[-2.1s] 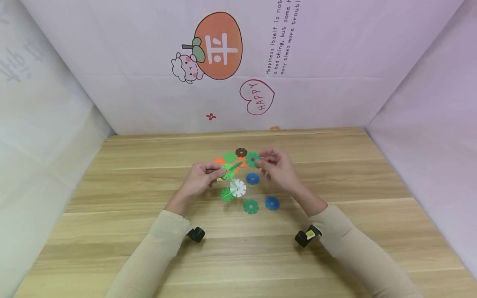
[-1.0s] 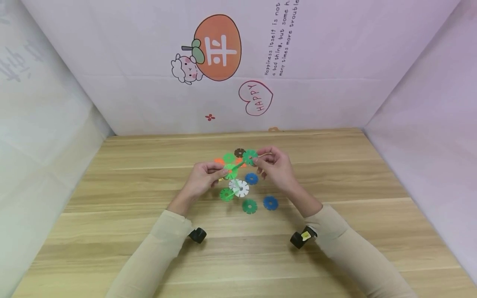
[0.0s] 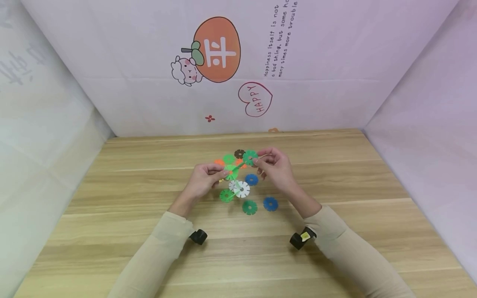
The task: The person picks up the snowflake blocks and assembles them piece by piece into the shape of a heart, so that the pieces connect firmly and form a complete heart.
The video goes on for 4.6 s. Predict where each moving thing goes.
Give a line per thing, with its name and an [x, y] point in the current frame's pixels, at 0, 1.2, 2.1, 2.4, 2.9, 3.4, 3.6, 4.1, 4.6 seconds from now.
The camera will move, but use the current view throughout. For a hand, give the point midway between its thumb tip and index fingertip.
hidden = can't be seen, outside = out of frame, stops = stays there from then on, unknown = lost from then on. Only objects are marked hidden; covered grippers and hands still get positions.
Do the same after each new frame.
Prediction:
green and white snowflake block chain: [234, 175] [234, 175] [230, 172] [229, 172] [234, 168] [246, 156] [249, 154] [249, 152] [243, 149]
dark green snowflake block: [250, 157] [247, 161] [248, 169] [247, 172] [252, 172] [262, 165] [264, 163] [264, 162] [257, 161]
light green snowflake block: [227, 195] [227, 195] [227, 195] [227, 195] [227, 195] [227, 195] [227, 195] [227, 197] [234, 182]
left hand: [232, 173] [233, 172] [233, 165] [234, 163] [222, 158] [222, 187] [228, 193] [229, 197] [236, 186]
right hand: [260, 158] [257, 162] [258, 173] [256, 175] [262, 174] [272, 166] [274, 165] [274, 165] [266, 164]

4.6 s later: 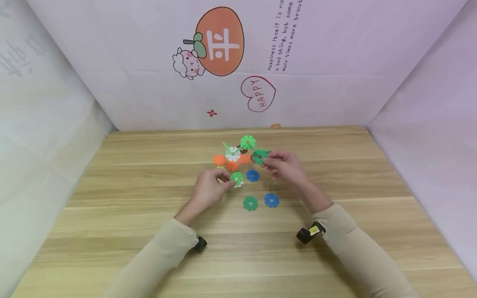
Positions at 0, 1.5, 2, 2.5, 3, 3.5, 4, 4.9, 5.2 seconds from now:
green and white snowflake block chain: [246, 145] [239, 140] [239, 138] [242, 139] [258, 135] stops
dark green snowflake block: [259, 157] [249, 155] [247, 155] [248, 157] [262, 153] [267, 154] [267, 155] [264, 153] [263, 154]
light green snowflake block: [236, 179] [244, 164] [243, 162] [245, 163] [256, 161] [262, 162] [262, 164] [257, 162] [256, 163]
dark green snowflake block: [250, 203] [250, 203] [250, 203] [250, 203] [250, 203] [250, 203] [250, 201] [247, 173] [247, 173]
left hand: [239, 183] [248, 171] [245, 170] [246, 171] [252, 190] [255, 202] [254, 201] [249, 174] [249, 173]
right hand: [269, 160] [259, 161] [256, 161] [258, 160] [271, 156] [276, 157] [276, 159] [273, 157] [272, 158]

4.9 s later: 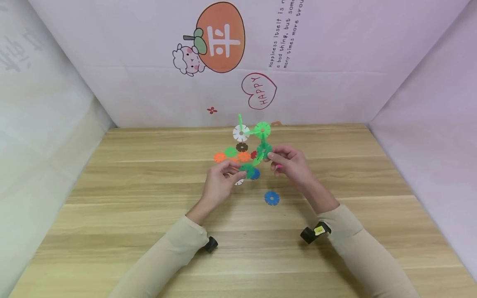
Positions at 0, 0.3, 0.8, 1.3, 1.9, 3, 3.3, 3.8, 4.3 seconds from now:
green and white snowflake block chain: [262, 132] [260, 133] [257, 133] [253, 136] [254, 134] [248, 129] [250, 129] [266, 125] [274, 126]
dark green snowflake block: [265, 151] [264, 152] [261, 153] [259, 155] [258, 153] [255, 146] [257, 145] [272, 142] [280, 143]
light green snowflake block: [258, 160] [257, 161] [255, 162] [253, 164] [251, 162] [251, 154] [253, 155] [268, 151] [276, 151]
dark green snowflake block: [247, 171] [247, 171] [248, 170] [247, 172] [246, 169] [246, 164] [249, 165] [262, 159] [272, 159]
left hand: [249, 172] [249, 171] [249, 171] [248, 173] [246, 171] [245, 164] [248, 164] [232, 168] [231, 150]
right hand: [273, 155] [273, 156] [271, 156] [269, 158] [267, 157] [257, 162] [257, 166] [271, 161] [280, 160]

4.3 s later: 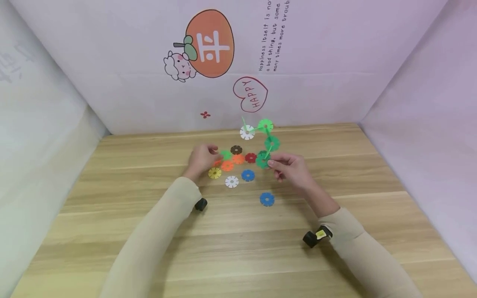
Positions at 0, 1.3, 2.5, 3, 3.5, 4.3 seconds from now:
green and white snowflake block chain: [265, 128] [256, 128] [244, 131] [246, 128] stops
dark green snowflake block: [272, 144] [263, 144] [251, 145] stops
light green snowflake block: [268, 152] [259, 152] [247, 153] stops
dark green snowflake block: [263, 161] [255, 160] [243, 162] stops
light green snowflake block: [226, 155] [228, 159] [238, 170] stops
left hand: [225, 153] [230, 160] [239, 176] [242, 176] stops
right hand: [273, 161] [264, 161] [252, 163] stops

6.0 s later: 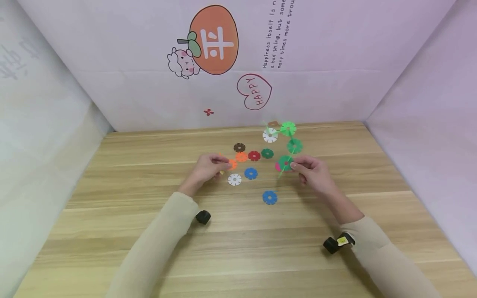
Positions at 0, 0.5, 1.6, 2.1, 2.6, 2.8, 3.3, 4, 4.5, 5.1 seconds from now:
green and white snowflake block chain: [288, 131] [306, 131] [304, 130] [288, 124] [278, 122] [276, 122] [279, 121] [272, 123] [268, 122] [267, 121]
dark green snowflake block: [295, 147] [312, 147] [310, 146] [293, 141] [282, 138] [280, 139] [282, 138] [277, 140] stops
light green snowflake block: [291, 155] [307, 155] [306, 154] [288, 148] [278, 147] [275, 148] [277, 147] [273, 148] [270, 148] [269, 148]
dark green snowflake block: [286, 164] [301, 164] [300, 162] [282, 157] [271, 155] [269, 156] [270, 156] [267, 157] stops
light green snowflake block: [281, 173] [296, 173] [294, 171] [276, 167] [266, 165] [264, 165] [264, 165] [261, 167] stops
dark green snowflake block: [268, 153] [268, 153] [266, 157] [260, 174] [253, 178] [254, 178] stops
left hand: [235, 164] [268, 153] [269, 156] [260, 176] [253, 181] [254, 181] [254, 180] [256, 178] stops
right hand: [295, 164] [312, 164] [309, 163] [291, 158] [281, 157] [279, 157] [279, 158] [276, 160] stops

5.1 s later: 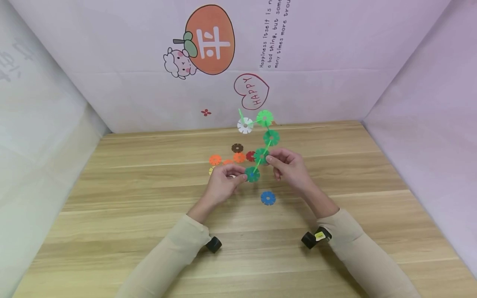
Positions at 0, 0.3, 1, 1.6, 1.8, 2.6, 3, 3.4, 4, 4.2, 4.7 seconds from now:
green and white snowflake block chain: [265, 121] [255, 118] [259, 120] [265, 122] [266, 123] [266, 124] [264, 123] [263, 120] [263, 115] [262, 116] [266, 115]
dark green snowflake block: [271, 138] [264, 133] [269, 134] [277, 135] [278, 136] [278, 137] [275, 135] [274, 132] [272, 127] stops
light green snowflake block: [267, 147] [262, 143] [267, 144] [276, 145] [277, 145] [278, 146] [275, 145] [272, 141] [269, 137] stops
dark green snowflake block: [262, 156] [257, 153] [265, 154] [274, 156] [275, 156] [276, 156] [273, 155] [270, 151] [266, 146] stops
light green snowflake block: [257, 166] [254, 163] [262, 165] [272, 167] [273, 167] [274, 167] [272, 166] [269, 161] [262, 156] stops
dark green snowflake block: [253, 174] [252, 173] [258, 173] [271, 176] [272, 177] [272, 176] [271, 175] [266, 171] [259, 165] stops
yellow snowflake block: [212, 171] [212, 171] [212, 171] [212, 171] [217, 171] [216, 170] [217, 168] [237, 178] [252, 177] [253, 176] [253, 173]
left hand: [252, 175] [250, 174] [243, 176] [218, 171] [218, 171] [216, 170] [219, 171] [238, 183] [254, 185] [255, 183] [255, 181]
right hand: [272, 157] [268, 165] [267, 173] [280, 176] [281, 176] [282, 176] [279, 174] [275, 170] [268, 164] stops

